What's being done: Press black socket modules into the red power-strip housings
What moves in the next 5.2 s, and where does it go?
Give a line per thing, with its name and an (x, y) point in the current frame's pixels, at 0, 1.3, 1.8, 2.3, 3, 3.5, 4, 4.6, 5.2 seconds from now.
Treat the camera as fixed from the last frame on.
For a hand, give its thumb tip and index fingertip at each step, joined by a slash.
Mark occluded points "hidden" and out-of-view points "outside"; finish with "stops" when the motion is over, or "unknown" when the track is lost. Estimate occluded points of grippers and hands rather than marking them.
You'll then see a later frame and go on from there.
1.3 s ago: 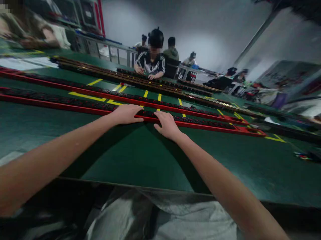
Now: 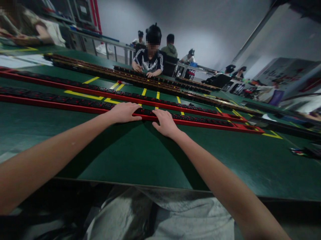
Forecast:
left hand: (142, 118)/(141, 108) (142, 118)/(141, 108) (142, 118)/(141, 108) (142, 118)/(141, 109) (131, 105)/(126, 108) (137, 108)/(136, 105) (138, 117)/(138, 108) (139, 119)/(131, 111) (146, 121)/(141, 115)

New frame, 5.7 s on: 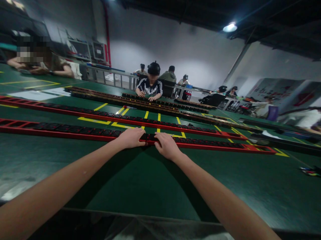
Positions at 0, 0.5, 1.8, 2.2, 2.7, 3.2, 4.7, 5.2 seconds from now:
right hand: (156, 143)/(153, 138) (150, 149)/(146, 138) stops

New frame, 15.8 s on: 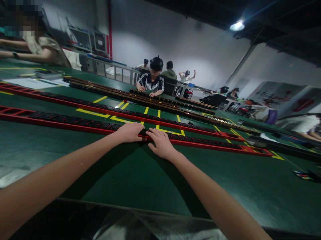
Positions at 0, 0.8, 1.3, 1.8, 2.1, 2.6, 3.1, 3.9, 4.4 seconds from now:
red power-strip housing with black sockets: (147, 136) (147, 136) (147, 136) (148, 135) (147, 136) (147, 136) (145, 135) (142, 148) (142, 148)
red power-strip housing with black sockets: (139, 117) (139, 117) (139, 117) (139, 117) (139, 117) (139, 117) (139, 117) (144, 118) (149, 116)
left hand: (146, 139)/(141, 133) (146, 139)/(141, 133) (146, 139)/(141, 133) (146, 138)/(141, 133) (143, 139)/(140, 132) (128, 136)/(125, 129) (96, 131)/(94, 122) (126, 119)/(126, 112) (122, 115)/(122, 111)
right hand: (149, 144)/(146, 132) (149, 144)/(146, 132) (150, 144)/(146, 132) (149, 144)/(146, 132) (151, 142)/(148, 131) (152, 140)/(150, 131) (155, 140)/(157, 132) (171, 137)/(173, 130) (181, 130)/(180, 121)

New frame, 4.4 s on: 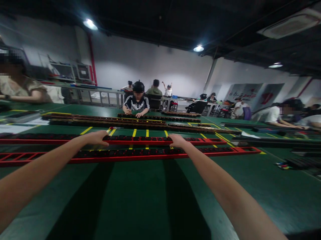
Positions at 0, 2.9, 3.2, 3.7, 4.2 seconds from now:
left hand: (109, 145)/(109, 139) (108, 140)/(105, 136) (111, 147)/(104, 137) (111, 143)/(104, 138) (110, 139)/(106, 133)
right hand: (171, 146)/(168, 137) (160, 143)/(162, 141) (159, 142)/(162, 139) (159, 148)/(161, 139) (166, 145)/(166, 136)

